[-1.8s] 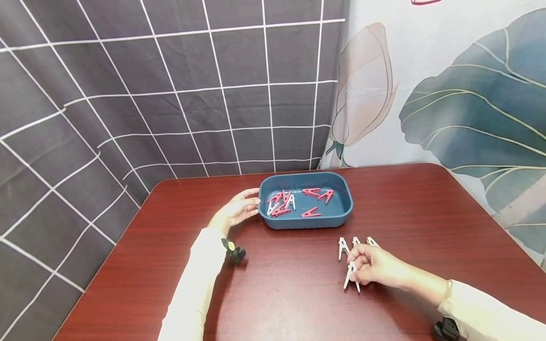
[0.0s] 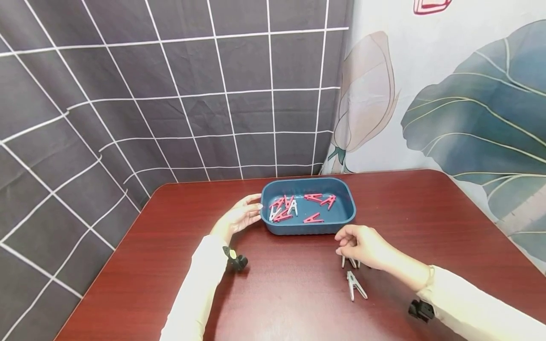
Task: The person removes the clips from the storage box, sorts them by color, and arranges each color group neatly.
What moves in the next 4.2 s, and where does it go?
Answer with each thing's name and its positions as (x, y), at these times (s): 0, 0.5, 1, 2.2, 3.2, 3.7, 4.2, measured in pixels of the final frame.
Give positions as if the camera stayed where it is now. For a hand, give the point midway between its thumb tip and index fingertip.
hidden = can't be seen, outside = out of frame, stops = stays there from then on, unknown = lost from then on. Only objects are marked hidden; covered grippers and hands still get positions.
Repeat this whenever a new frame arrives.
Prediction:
right hand: (342, 248) (319, 217) (304, 201) (295, 204) (296, 208) stops

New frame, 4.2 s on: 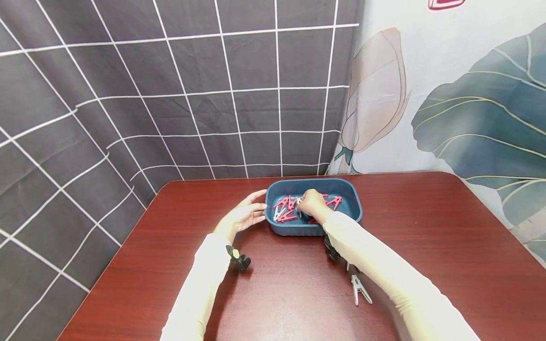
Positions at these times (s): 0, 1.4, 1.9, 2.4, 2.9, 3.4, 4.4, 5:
white clip: (299, 204) (304, 205) (313, 214) (328, 230) (351, 252) (373, 270) (382, 290) (380, 290)
right hand: (305, 208) (307, 205) (316, 214) (331, 227) (354, 247) (375, 265) (383, 286) (381, 286)

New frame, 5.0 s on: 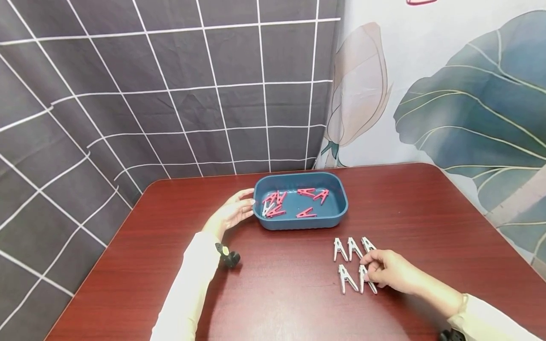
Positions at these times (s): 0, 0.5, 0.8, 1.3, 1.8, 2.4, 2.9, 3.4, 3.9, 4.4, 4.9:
white clip: (266, 209) (266, 209) (266, 209) (266, 209) (266, 209) (266, 209) hidden hidden hidden hidden (271, 197)
right hand: (367, 274) (366, 261) (348, 241) (313, 214) (285, 205) (269, 203) (266, 211) (270, 213) (269, 210) (270, 209) (276, 199)

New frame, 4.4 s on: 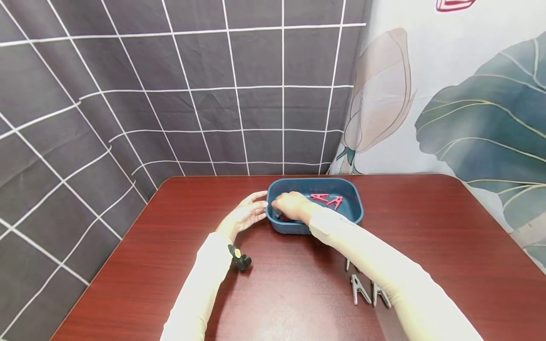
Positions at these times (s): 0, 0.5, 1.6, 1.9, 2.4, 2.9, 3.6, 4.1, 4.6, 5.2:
white clip: hidden (285, 200) (345, 194) (362, 209) (390, 237) (400, 271) (402, 291) stops
left hand: (270, 199) (271, 199) (270, 200) (271, 199) (271, 199) (270, 198) (270, 199) (270, 199) (270, 201) (282, 193)
right hand: (283, 212) (289, 203) (351, 193) (369, 207) (395, 234) (404, 270) (406, 291) (406, 283) (396, 250) (381, 211)

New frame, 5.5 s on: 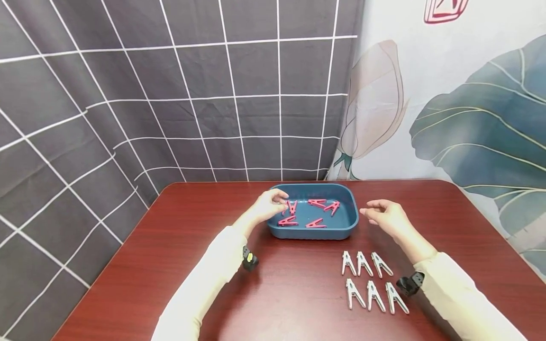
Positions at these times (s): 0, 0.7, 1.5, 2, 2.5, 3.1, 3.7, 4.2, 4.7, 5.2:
red clip: (288, 222) (288, 222) (291, 221) (293, 216) (292, 205) (291, 203) (300, 223) (308, 249) (299, 267) (300, 264)
left hand: (290, 204) (297, 217) (296, 218) (297, 215) (298, 206) (294, 204) (303, 215) (312, 240) (305, 256) (307, 254)
right hand: (368, 207) (360, 202) stops

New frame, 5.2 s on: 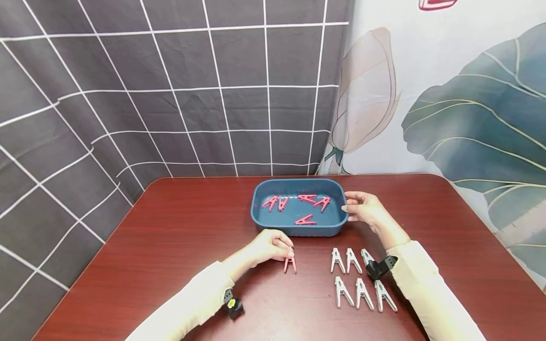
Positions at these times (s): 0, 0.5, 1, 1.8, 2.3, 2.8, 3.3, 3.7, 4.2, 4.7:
red clip: (305, 221) (305, 221) (305, 221) (305, 221) (305, 221) (305, 221) (303, 221) (303, 219) (303, 218) (297, 201)
left hand: (296, 252) (296, 250) (285, 247) (291, 208) (298, 209) (304, 218) (302, 222) (301, 220) (302, 216) (298, 197)

